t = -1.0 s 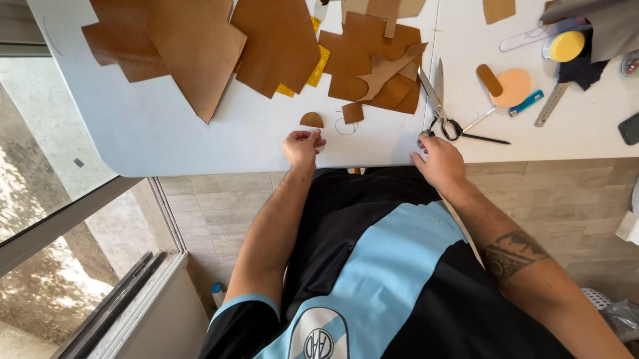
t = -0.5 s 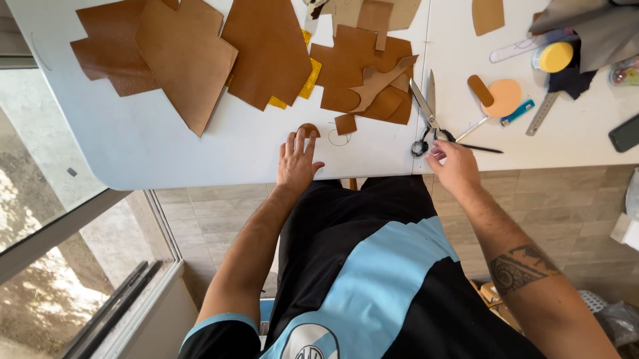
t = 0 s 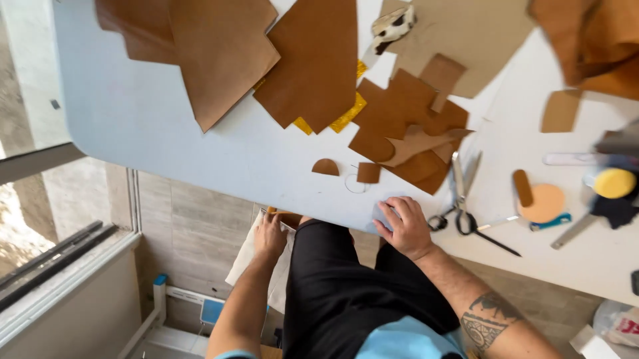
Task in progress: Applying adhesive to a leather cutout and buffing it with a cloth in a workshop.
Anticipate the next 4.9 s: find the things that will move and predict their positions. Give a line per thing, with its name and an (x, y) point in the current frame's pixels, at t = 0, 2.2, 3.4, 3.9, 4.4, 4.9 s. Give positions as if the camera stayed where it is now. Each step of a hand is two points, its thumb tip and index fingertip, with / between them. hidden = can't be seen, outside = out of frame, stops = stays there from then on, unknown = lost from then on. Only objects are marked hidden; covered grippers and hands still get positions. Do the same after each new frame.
small adhesive jar: (595, 179) (527, 177) (296, 195) (294, 209) (278, 179) (278, 177)
yellow jar lid: (614, 182) (534, 185) (383, 197) stops
left hand: (287, 232)/(280, 216) outside/(302, 354) (280, 200)/(304, 178) (284, 220)/(299, 195) (269, 184)/(280, 161) (269, 184)/(279, 160)
right hand: (374, 220)/(379, 204) (515, 184)/(522, 174) (365, 202)/(388, 201) (294, 237)/(296, 234) (324, 195)/(322, 196) (325, 192)/(320, 191)

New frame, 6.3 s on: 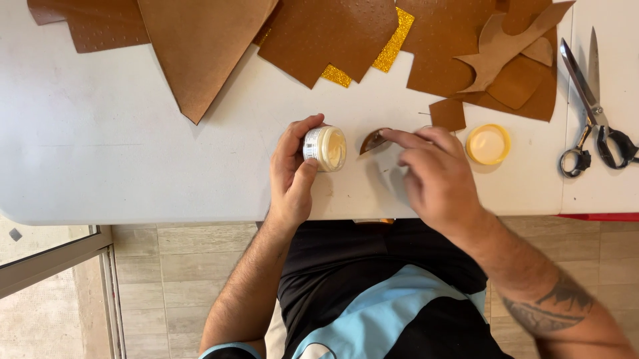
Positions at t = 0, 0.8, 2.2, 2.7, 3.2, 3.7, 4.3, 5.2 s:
small adhesive jar: (324, 148) (355, 171) (408, 178) (565, 73) (629, 12) (638, 15) stops
yellow jar lid: (488, 145) (490, 144) (430, 178) (595, 70) outside stops
black cloth: hidden hidden outside outside outside outside (340, 163) (388, 183)
left hand: (313, 163)/(319, 118) (381, 187)/(349, 132) (432, 192)/(425, 158) (604, 93)/outside outside (603, 197)/(599, 102) (324, 206)/(317, 167) (355, 199)/(358, 157)
right hand: (410, 155)/(405, 165) (482, 153)/(564, 115) (450, 207)/(542, 152) outside outside outside (360, 217)/(338, 199) (411, 220)/(419, 172)

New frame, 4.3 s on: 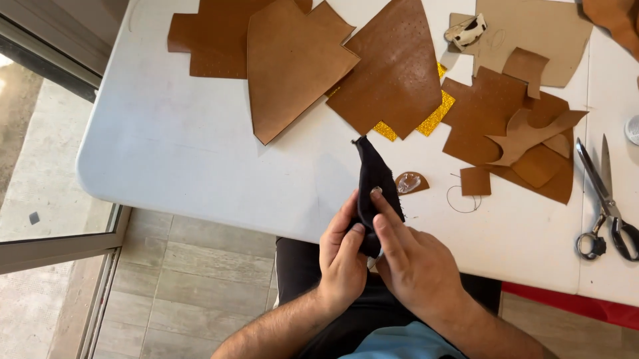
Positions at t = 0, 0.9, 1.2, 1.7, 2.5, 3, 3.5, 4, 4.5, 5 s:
half-round brown leather cutout: (411, 182) (411, 182) (411, 182) (411, 182) (412, 181) (405, 211) (403, 205) (403, 208) (399, 208) (398, 211)
black cloth: (377, 194) (415, 221) (438, 234) (447, 255) (471, 223) (437, 222) (417, 215) (420, 212) (414, 209) (417, 199)
left hand: (357, 228)/(357, 194) (386, 227)/(394, 192) (411, 248)/(407, 211) (422, 255)/(413, 221) (390, 195)/(428, 148) (400, 232)/(396, 221) (407, 241)/(395, 220) (410, 242)/(400, 221) (407, 240)/(399, 222) (404, 239)/(398, 223)
right hand: (386, 246)/(378, 217) (433, 257)/(445, 216) (457, 252)/(471, 244) (459, 294)/(470, 234) (457, 208)/(465, 198) (437, 220)/(427, 215) (408, 212)/(402, 208) (413, 213)/(413, 213) (410, 207)/(415, 217) (410, 198)/(417, 207)

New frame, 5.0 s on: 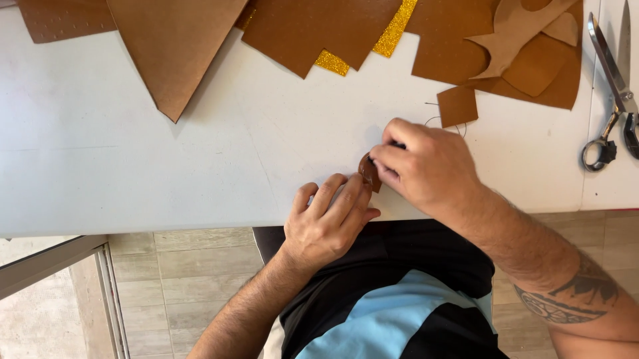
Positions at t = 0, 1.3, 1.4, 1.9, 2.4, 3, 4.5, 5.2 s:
black cloth: (389, 149) (380, 154) (376, 162) (380, 162) (379, 158) hidden hidden hidden
left hand: (378, 208)/(369, 188) (374, 207)/(362, 195) (376, 210)/(364, 198) (372, 206)/(363, 196) (373, 208)/(366, 195) (374, 204)/(366, 193) (373, 203)/(361, 194) (344, 205)/(347, 215)
right hand: (380, 151)/(389, 161) (370, 156)/(380, 169) (370, 165)/(382, 177) (374, 146)/(386, 158) (372, 160)/(384, 169) (370, 163)/(381, 161) (379, 160)/(382, 158) (374, 165)/(394, 176)

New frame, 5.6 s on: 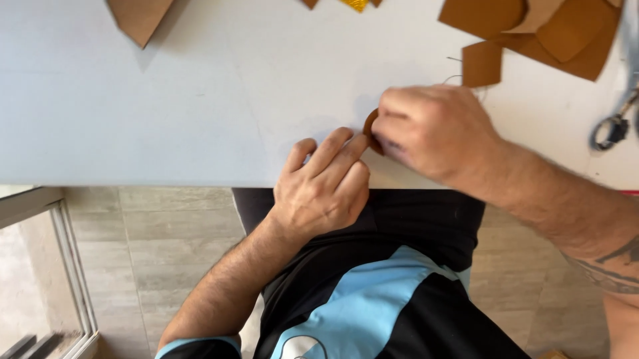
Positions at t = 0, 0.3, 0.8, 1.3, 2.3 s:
half-round brown leather cutout: (371, 130) (385, 127) (396, 133) (401, 141) (374, 138)
black cloth: hidden (534, 125) (461, 149) (463, 158) (402, 142)
left hand: (358, 168)/(353, 179) (371, 170)/(352, 182) (371, 138)/(400, 113) (397, 145)/(399, 107) (372, 154)/(364, 153)
right hand: (378, 133)/(393, 137) (533, 115)/(526, 84) (444, 134)/(443, 126) (438, 154)/(436, 135) (381, 144)/(386, 141)

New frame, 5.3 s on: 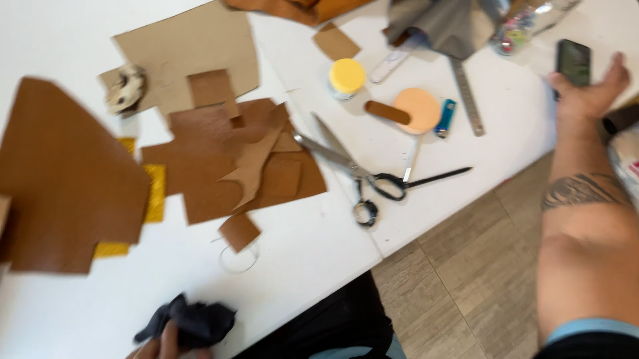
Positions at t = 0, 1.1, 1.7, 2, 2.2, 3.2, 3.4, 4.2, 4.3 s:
black cloth: (190, 321) outside outside outside outside (183, 355) (183, 344) (212, 322) (225, 321)
left hand: (207, 347)/(174, 317) outside outside outside outside outside outside outside outside
right hand: (551, 69)/(624, 51) outside/(156, 352) outside/(200, 351) outside outside (171, 344)/(169, 341) (175, 333)/(165, 331) (199, 312)/(191, 313) (210, 308)/(203, 304)

